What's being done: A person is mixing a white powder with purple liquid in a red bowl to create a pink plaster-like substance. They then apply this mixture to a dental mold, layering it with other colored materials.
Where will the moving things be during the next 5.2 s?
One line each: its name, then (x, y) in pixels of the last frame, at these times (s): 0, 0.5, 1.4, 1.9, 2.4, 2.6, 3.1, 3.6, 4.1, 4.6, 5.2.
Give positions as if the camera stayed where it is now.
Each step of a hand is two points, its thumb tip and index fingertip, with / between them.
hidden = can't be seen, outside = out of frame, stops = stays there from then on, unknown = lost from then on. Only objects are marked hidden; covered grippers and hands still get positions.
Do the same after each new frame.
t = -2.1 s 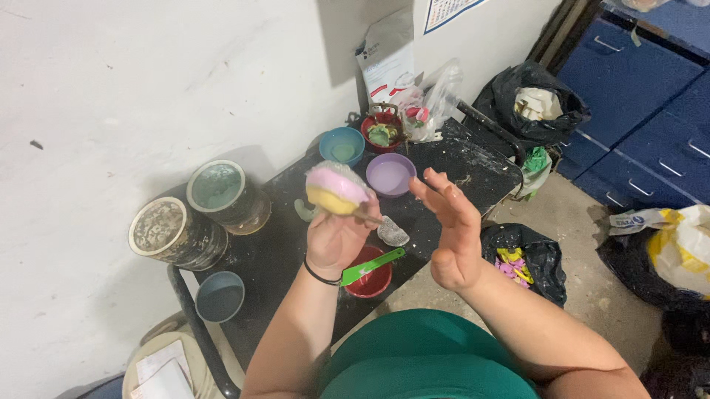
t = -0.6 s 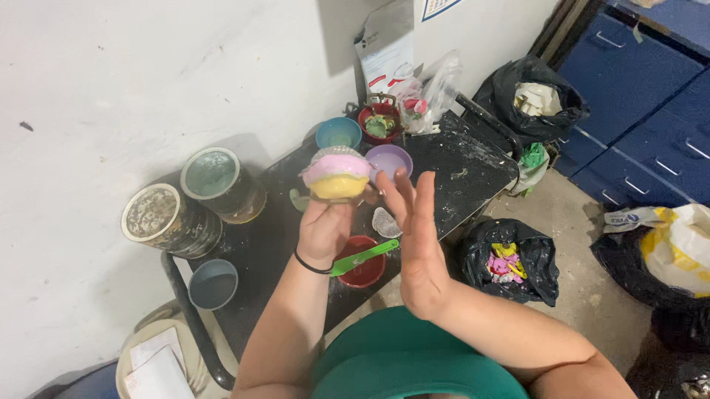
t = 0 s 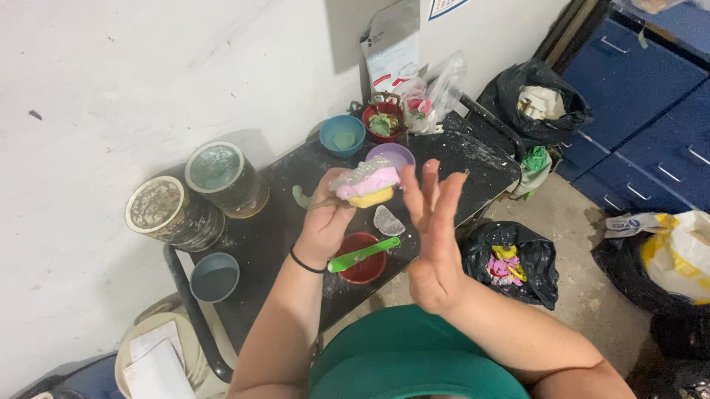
pink and yellow dental mold on metal articulator: (365, 185) (366, 179) (353, 175) (288, 224) (283, 238) (284, 237) (280, 243) stops
green spatula: (364, 254) (364, 254) (364, 254) (364, 254) (364, 254) (364, 254) (354, 261) (382, 263) (398, 283) (394, 263) (403, 265)
left hand: (352, 196)/(357, 181) (348, 193)/(351, 188) (330, 197)/(326, 200) (275, 250)/(280, 250) (281, 261)/(284, 259) (281, 264)/(283, 261) (284, 278)/(283, 271) (342, 297)/(324, 250) (376, 280)/(364, 226) (396, 305)/(399, 271) (366, 290)/(364, 255)
right hand: (423, 269)/(455, 175) (382, 285)/(445, 192) (406, 255)/(469, 175) (384, 278)/(379, 245) (383, 284)/(363, 271) (384, 283)/(367, 275) (385, 260)/(364, 247) (396, 275)/(399, 283) (415, 290)/(420, 305) (411, 288)/(405, 288) (425, 289)/(420, 296)

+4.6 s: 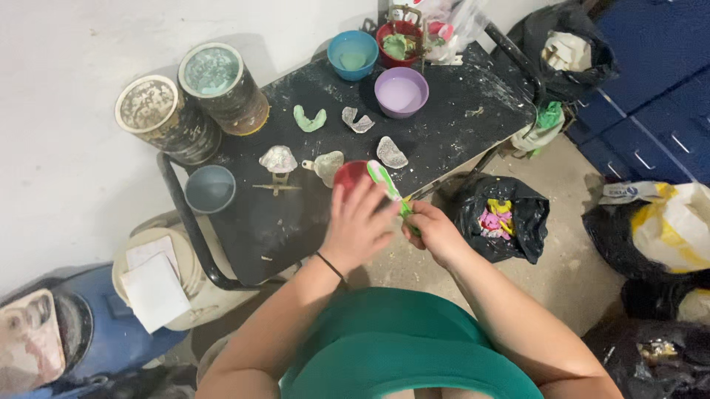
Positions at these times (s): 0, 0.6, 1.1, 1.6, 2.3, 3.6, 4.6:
green spatula: (392, 192) (400, 197) (403, 189) (395, 192) (378, 192) (416, 217) (416, 197)
left hand: (390, 231)/(397, 196) (361, 215)/(362, 179) (352, 212)/(358, 205) (355, 209)/(348, 203) (374, 200)/(367, 146) stops
right hand: (406, 217)/(400, 216) (419, 221)/(414, 227) (418, 218)/(411, 220) (412, 217)/(405, 217) (404, 220)/(388, 197) (436, 219)/(437, 235) (443, 224)/(429, 201)

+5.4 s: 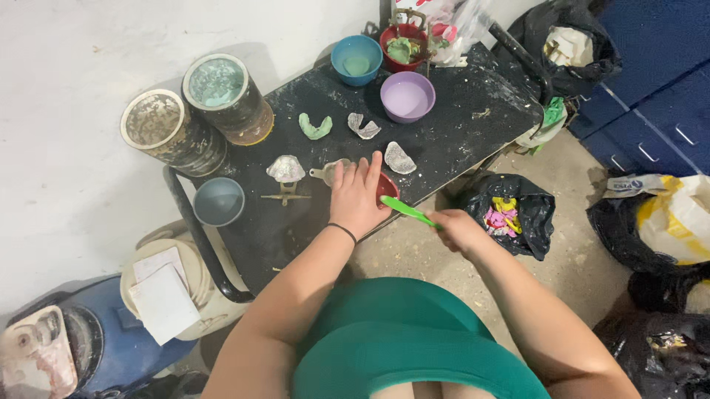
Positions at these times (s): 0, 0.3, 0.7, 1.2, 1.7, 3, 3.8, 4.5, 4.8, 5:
green spatula: (408, 211) (441, 209) (397, 219) (389, 194) (421, 184) (427, 215) (470, 173) (452, 174) (458, 170) (462, 173)
red mixing bowl: (384, 190) (384, 190) (384, 190) (384, 190) (384, 190) (419, 187) (469, 190) (474, 172) (487, 162) (483, 170)
left hand: (387, 205)/(376, 150) (403, 219)/(373, 151) (300, 204)/(374, 172) (320, 240)/(383, 185) (348, 207)/(338, 174) (388, 155)/(415, 159) (436, 202)/(462, 158) (437, 158)/(461, 134) (451, 148)/(467, 131) (453, 152)/(465, 133)
right hand: (427, 213)/(433, 230) (458, 225)/(454, 236) (408, 235)/(407, 220) (402, 216)/(400, 229) (431, 199)/(429, 227) (453, 226)/(442, 212) (508, 184)/(493, 170) (474, 221)/(467, 199) (476, 217)/(471, 199) (478, 216)/(476, 201)

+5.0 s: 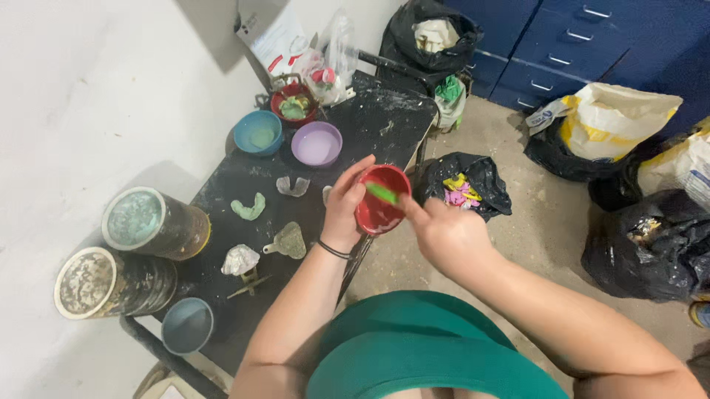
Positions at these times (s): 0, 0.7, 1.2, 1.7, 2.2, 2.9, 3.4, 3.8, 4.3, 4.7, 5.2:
green spatula: (384, 194) (411, 159) (388, 197) (453, 195) (420, 208) (509, 136) (482, 168) (396, 206) (327, 183) (358, 168) (364, 157)
red mixing bowl: (382, 199) (382, 179) (379, 172) (389, 182) (398, 179) (410, 202) (419, 219) (356, 246) (332, 233) (328, 223) (334, 225)
left hand: (365, 182)/(370, 158) (385, 179)/(375, 149) (342, 175)/(360, 140) (366, 160)/(373, 154) (404, 177)/(391, 149) (395, 190)/(392, 185) (402, 207)/(399, 197) (342, 257)/(332, 247) (325, 247)/(305, 235) (319, 242)/(294, 227) (283, 175)/(282, 170)
right hand: (415, 223)/(407, 211) (436, 176)/(422, 154) (411, 229)/(397, 219) (487, 209)/(465, 198) (427, 235)/(418, 233) (519, 163)/(520, 159) (475, 200)/(465, 202) (405, 219)/(399, 231) (348, 193)/(343, 199) (394, 177)/(386, 163) (401, 154)/(395, 148)

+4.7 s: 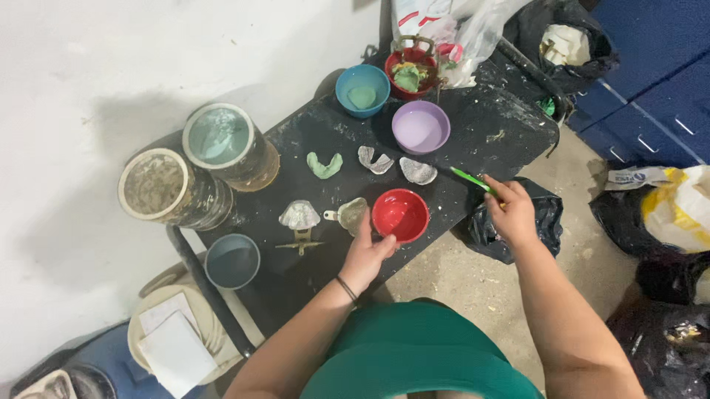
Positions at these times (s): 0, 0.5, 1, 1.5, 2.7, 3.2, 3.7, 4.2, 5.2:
green spatula: (472, 180) (483, 168) (494, 173) stops
white and red powder bag: (423, 20) (423, 20) outside outside (494, 187) (487, 196) (484, 196) (479, 202) (458, 210)
left hand: (396, 237)/(370, 209) (389, 155)/(389, 149) outside outside (417, 171)/(416, 160) (414, 243)/(385, 196) (419, 242)/(383, 198) (418, 245)/(384, 195) (417, 247)/(386, 202)
right hand: (487, 195)/(485, 177) (504, 174)/(501, 165) (560, 223)/(569, 234) (563, 237)/(565, 240) (511, 235)/(516, 211) (514, 235)/(521, 217) (519, 236)/(524, 220) (516, 237)/(525, 225) (511, 247)/(528, 220)

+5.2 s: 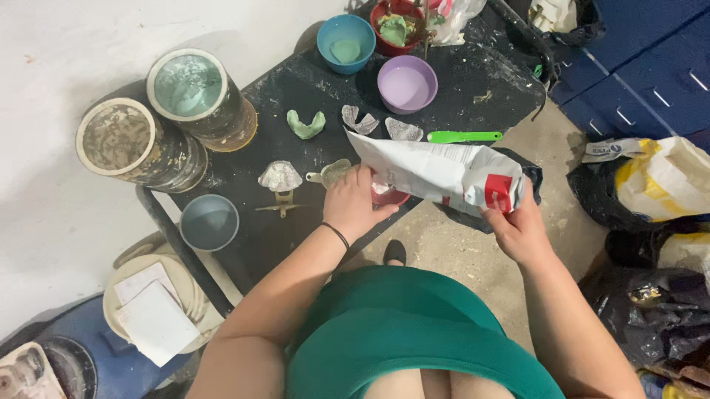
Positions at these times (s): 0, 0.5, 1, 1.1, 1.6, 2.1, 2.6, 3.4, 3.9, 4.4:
red mixing bowl: (387, 190) (387, 188) (388, 189) (387, 189) (387, 188) (387, 181) (387, 186) (388, 178) (404, 178) (404, 178)
white and red powder bag: (438, 172) (438, 172) (439, 170) (439, 170) (442, 171) (464, 150) (453, 158) (467, 151) (495, 137) (579, 39)
left hand: (396, 209)/(366, 164) (395, 209)/(368, 168) (397, 208)/(368, 166) (397, 209)/(367, 166) (396, 209)/(368, 167) (395, 208)/(366, 159) (398, 208)/(365, 161) (395, 208)/(367, 158) (447, 158)/(431, 119) outside
right hand: (488, 207)/(505, 179) (487, 205)/(504, 179) (485, 204)/(503, 180) (485, 202)/(504, 178) (484, 202)/(495, 186) (498, 196)/(511, 173) (486, 202)/(499, 179) (493, 197)/(456, 203) (511, 187)/(467, 190) (512, 152)/(511, 133)

